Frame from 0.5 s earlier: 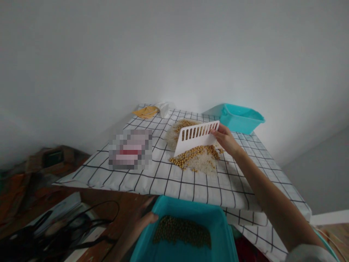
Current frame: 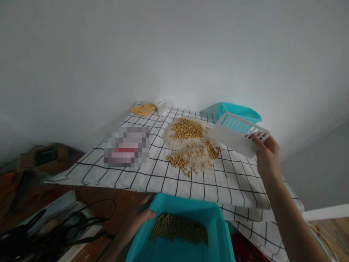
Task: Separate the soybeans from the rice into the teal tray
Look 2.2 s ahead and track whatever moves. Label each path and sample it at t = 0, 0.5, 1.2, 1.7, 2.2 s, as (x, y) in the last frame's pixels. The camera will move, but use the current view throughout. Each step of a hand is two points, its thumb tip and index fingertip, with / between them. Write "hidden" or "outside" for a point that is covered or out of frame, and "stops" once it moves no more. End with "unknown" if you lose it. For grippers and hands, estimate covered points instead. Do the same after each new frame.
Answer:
white slotted plastic scraper: (239, 134) (249, 148) (245, 150) (253, 160) (260, 173)
teal tray with soybeans: hidden (191, 237) (189, 236) (198, 238) (208, 239)
right hand: (254, 136)/(253, 137) (266, 151)/(266, 151) (263, 152)/(261, 151) (271, 163)/(269, 160) (280, 177)/(277, 174)

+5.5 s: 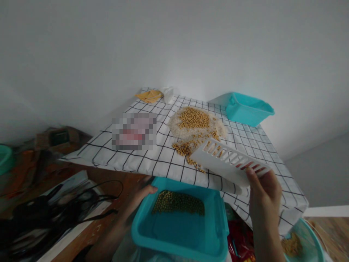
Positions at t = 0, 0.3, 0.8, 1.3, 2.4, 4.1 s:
white slotted plastic scraper: (229, 162) (225, 162) (232, 162) (226, 157) (214, 157) (205, 160)
right hand: (248, 168)/(247, 166) (244, 170)/(243, 166) (253, 171)/(253, 170) (245, 167)/(243, 166) (233, 164)/(231, 162) (226, 165)/(224, 165)

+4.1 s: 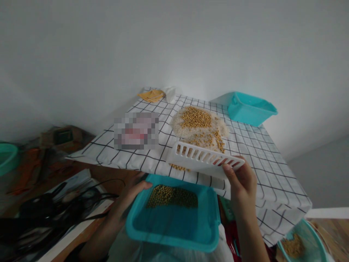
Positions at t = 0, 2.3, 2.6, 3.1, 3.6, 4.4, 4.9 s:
white slotted plastic scraper: (204, 159) (217, 152) (222, 154) (229, 163) (230, 173) (220, 171) (226, 155)
loose soybeans mixed with rice: (198, 145) (185, 149) (185, 148) (194, 144) (196, 144) stops
left hand: (153, 184)/(153, 183) (153, 184)/(157, 176) unknown
right hand: (225, 164)/(223, 164) (235, 158)/(233, 158) (241, 163)/(239, 162) (247, 171)/(248, 170) (251, 180)/(250, 178) (241, 174)/(239, 171) (245, 163)/(243, 163)

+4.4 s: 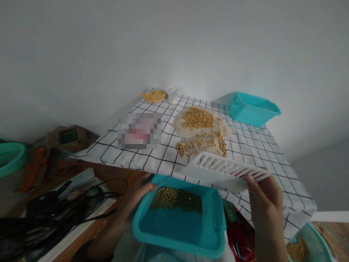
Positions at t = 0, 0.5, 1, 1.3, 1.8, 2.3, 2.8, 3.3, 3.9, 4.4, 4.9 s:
white slotted plastic scraper: (225, 172) (231, 156) (208, 147) (209, 149) (211, 156) (211, 156) (207, 158) (204, 159) (242, 152) (220, 163) (220, 152)
teal tray with soybeans: (180, 215) (178, 214) (177, 214) (176, 214) (176, 213) (176, 213) (176, 213) (173, 210) (177, 213) stops
loose soybeans mixed with rice: (201, 145) (201, 145) (190, 148) (191, 150) (201, 146) (201, 146) (201, 144) (202, 144) (194, 146) (194, 146) (199, 142)
right hand: (246, 175)/(244, 172) (250, 164)/(247, 164) (225, 154)/(223, 153) (225, 154)/(224, 154) (229, 161)/(227, 160) (229, 162)/(227, 161) (225, 162)/(223, 161) (221, 164)/(219, 163) (261, 163)/(263, 162) (240, 166)/(240, 163) (239, 159)/(236, 156)

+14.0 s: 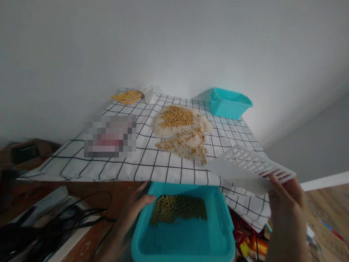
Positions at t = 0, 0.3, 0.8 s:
white slotted plastic scraper: (250, 170) (248, 165) (244, 164)
right hand: (270, 176)/(269, 170) (267, 171)/(268, 170) (262, 170)/(263, 172)

